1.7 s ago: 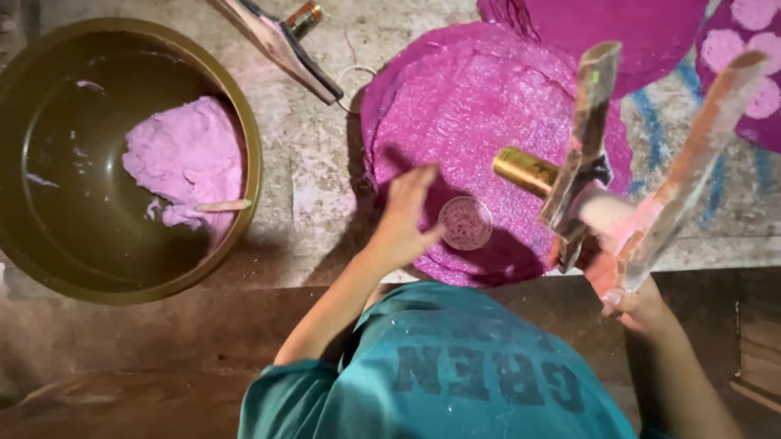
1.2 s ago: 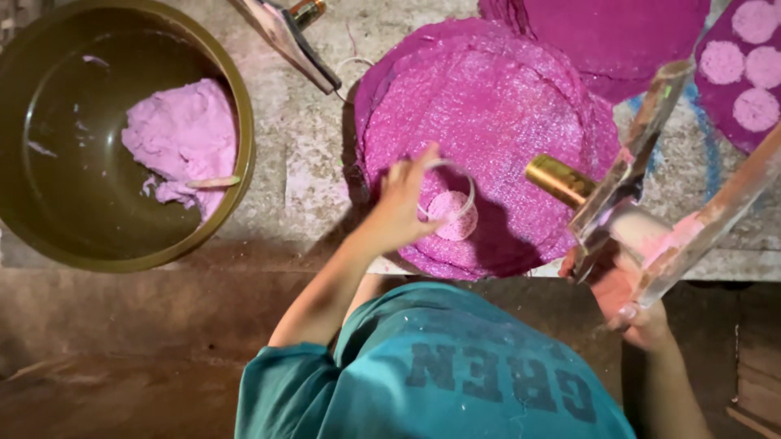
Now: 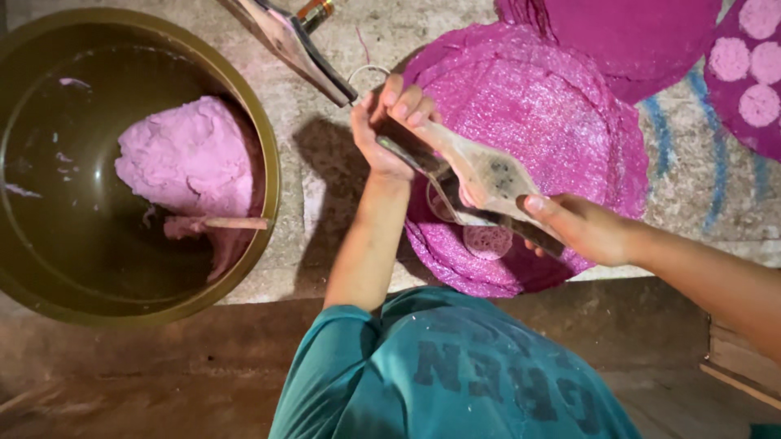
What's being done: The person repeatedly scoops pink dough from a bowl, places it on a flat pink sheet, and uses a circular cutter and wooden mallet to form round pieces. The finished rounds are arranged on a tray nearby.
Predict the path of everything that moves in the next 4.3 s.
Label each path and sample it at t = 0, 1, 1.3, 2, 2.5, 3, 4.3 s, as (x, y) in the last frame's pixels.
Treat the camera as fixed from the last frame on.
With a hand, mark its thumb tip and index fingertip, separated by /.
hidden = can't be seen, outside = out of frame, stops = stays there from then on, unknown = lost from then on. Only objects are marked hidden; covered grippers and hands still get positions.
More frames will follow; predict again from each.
wooden dough press with brass barrel: (486, 183) (499, 158) (499, 157) (635, 166) (531, 162) (475, 129) (549, 246)
white ring mold: (449, 199) (449, 199) (449, 199) (461, 190) (445, 133) stops
left hand: (366, 98)/(386, 105) (396, 68)/(413, 78) (394, 60)/(412, 72) (468, 219)/(460, 128) (467, 94)/(500, 64) (383, 38)/(396, 64) (558, 286)/(585, 270)
right hand: (531, 198)/(529, 244) (541, 180)/(548, 213) (535, 177)/(539, 206) (700, 225)/(602, 203) (588, 179)/(554, 212) (515, 136)/(522, 180) (624, 316)/(674, 224)

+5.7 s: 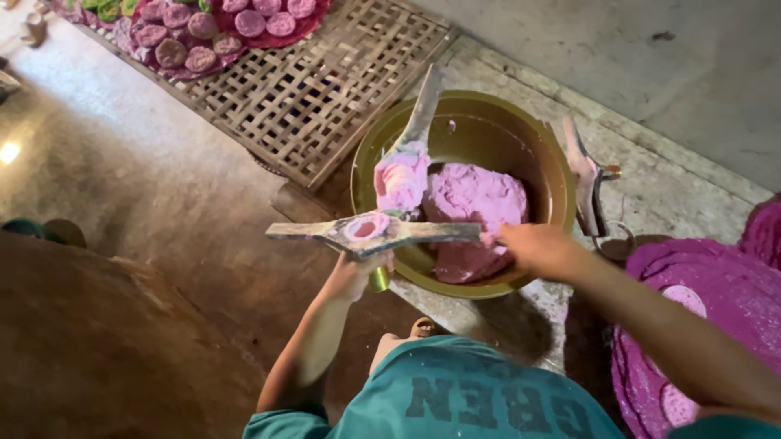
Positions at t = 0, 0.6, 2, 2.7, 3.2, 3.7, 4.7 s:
wooden dough press with brass barrel: (376, 222) (406, 217) (423, 185) (428, 189) (422, 212) (436, 217) (375, 139)
flat wooden spatula: (493, 240) (543, 180) (480, 213) (511, 232) (480, 235) (467, 238) (456, 240)
left hand: (387, 256)/(386, 239) (414, 248)/(420, 229) (428, 193)/(416, 156) (430, 190)/(407, 145) (430, 235)/(428, 192) (435, 242)/(436, 198) (406, 157)/(400, 136)
right hand: (506, 248)/(507, 240) (566, 204)/(554, 178) (489, 241)/(476, 195) (521, 245)/(508, 227) (537, 256)/(533, 247) (497, 257)/(498, 249) (493, 266)/(479, 236)

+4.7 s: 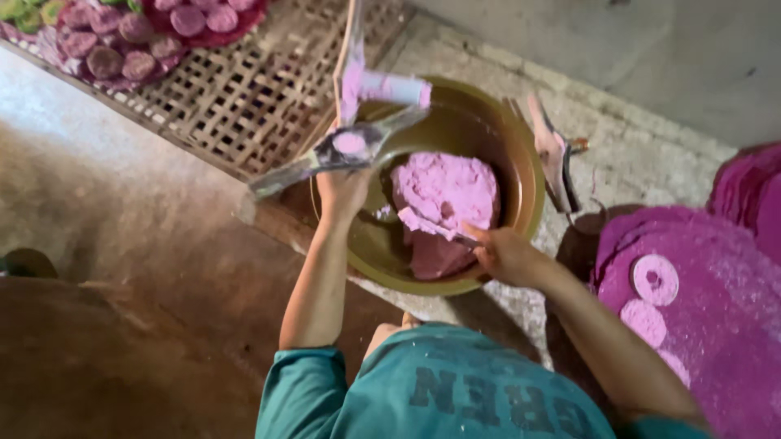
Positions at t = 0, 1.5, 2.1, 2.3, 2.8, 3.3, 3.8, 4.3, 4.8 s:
wooden dough press with brass barrel: (349, 134) (706, 319) (681, 292) (674, 280) (769, 359) outside outside outside (671, 331)
white ring mold: (655, 279) (655, 279) (655, 279) (655, 279) (655, 279) (655, 279) (645, 324) (627, 271) (612, 288)
flat wooden spatula: (442, 229) (471, 234) stops
round magenta mesh sheet: (702, 317) (702, 317) (702, 317) (702, 317) (640, 335) (674, 318) (654, 318) stops
left hand: (383, 150)/(375, 129) (702, 205)/(765, 201) (632, 186)/(662, 197) (654, 174)/(693, 194) (568, 243)/(577, 225) (581, 311)/(602, 266) (599, 356)/(628, 298) (606, 297)/(615, 242) (649, 211)/(709, 221)
right hand: (481, 252)/(465, 223) (756, 370)/(686, 372) (709, 327)/(668, 363) (708, 325)/(651, 341) outside/(711, 365) outside/(734, 393) outside/(745, 424) outside/(722, 402) (704, 370)/(643, 382)

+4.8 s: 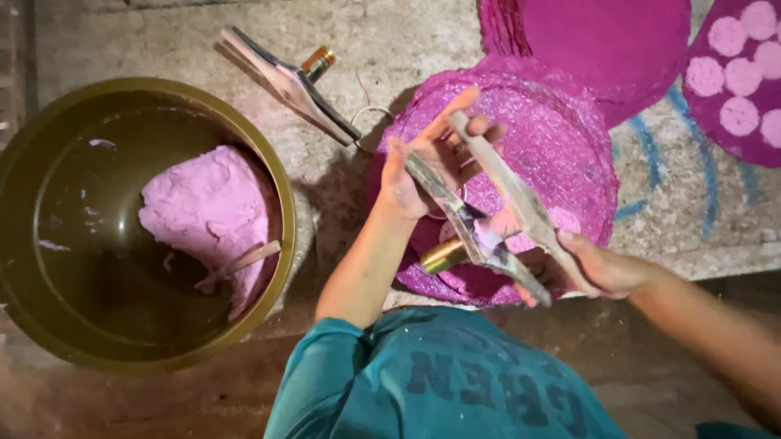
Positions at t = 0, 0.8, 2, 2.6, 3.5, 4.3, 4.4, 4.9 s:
wooden dough press with brass barrel: (498, 229) (481, 169) (461, 171) (673, 231) (653, 202) (485, 208) (481, 189) (464, 182)
white ring mold: (443, 195) (443, 195) (443, 195) (451, 180) (424, 183) (439, 201) (441, 204) (451, 217)
left hand: (388, 141)/(467, 97) (372, 119)/(403, 113) (370, 104)/(411, 102) (443, 208)/(445, 127) (408, 221)/(417, 179) (413, 127)/(431, 126) (389, 118)/(407, 131) (380, 124)/(391, 144)
right hand: (556, 229)/(514, 265) (520, 184)/(539, 221) (507, 187)/(496, 184) (704, 310)/(634, 255) (683, 270)/(604, 237) (530, 214)/(527, 257) (526, 196)/(533, 236) (504, 191)/(517, 207)

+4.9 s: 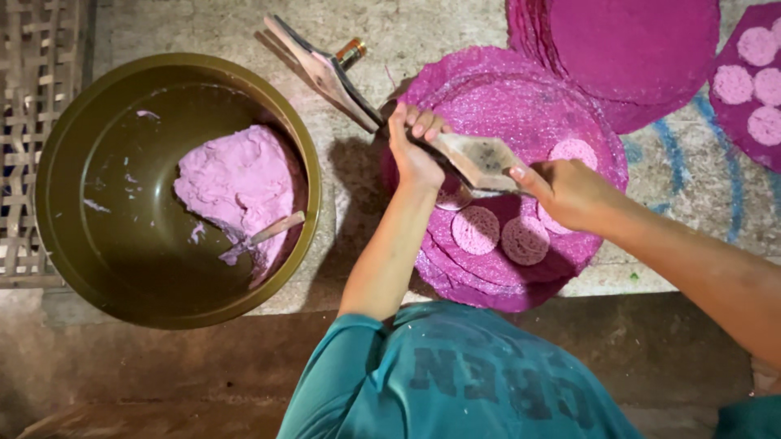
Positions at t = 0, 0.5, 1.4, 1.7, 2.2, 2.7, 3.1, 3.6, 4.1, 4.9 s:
wooden dough press with brass barrel: (476, 162) (467, 167) outside outside (97, 348) (98, 316) (104, 315) (85, 319) (155, 310) (204, 297)
flat wooden spatula: (269, 233) (269, 233) (269, 233) (269, 233) (269, 233) hidden hidden hidden (258, 243) (171, 348)
left hand: (398, 103)/(408, 124) (400, 103)/(407, 123) outside/(363, 413) (243, 430)/(261, 391) (121, 379)/(135, 345) (126, 302)/(74, 296) (129, 302)/(85, 294) (109, 309)/(58, 299) (182, 309)/(122, 277) (191, 287)/(198, 264)
right hand: (514, 171)/(526, 191) (504, 174)/(514, 195) outside outside (165, 236)/(90, 229) (213, 212)/(227, 208) (180, 261)/(184, 246) (282, 302)/(275, 278) (278, 235)/(282, 225) (241, 318)/(227, 310)

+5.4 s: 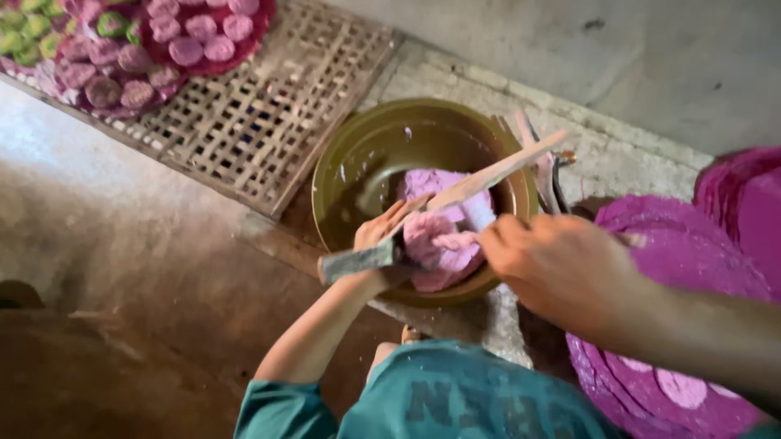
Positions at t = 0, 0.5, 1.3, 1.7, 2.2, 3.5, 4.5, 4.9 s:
wooden dough press with brass barrel: (417, 234) (411, 231) (373, 177) (383, 175) (474, 210) (685, 317) (677, 342) outside
flat wooden spatula: (461, 239) (462, 243) (425, 249) (435, 227) (493, 250) stops
round magenta mesh sheet: (677, 317) (677, 317) (677, 317) (677, 317) (677, 317) (677, 317) (636, 326) (647, 331)
left hand: (428, 254)/(431, 210) (420, 223)/(423, 192) (390, 182)/(377, 163) (396, 185)/(382, 154) (471, 250)/(481, 235) (658, 195)/(702, 202) (577, 226)/(580, 207) (561, 276)/(551, 239)
right hand: (515, 258)/(510, 252) (528, 261)/(519, 248) (455, 270)/(445, 245) (446, 237)/(443, 216) (594, 191)/(582, 151) (730, 359)/(672, 370) (717, 417)/(677, 367) outside/(731, 375)

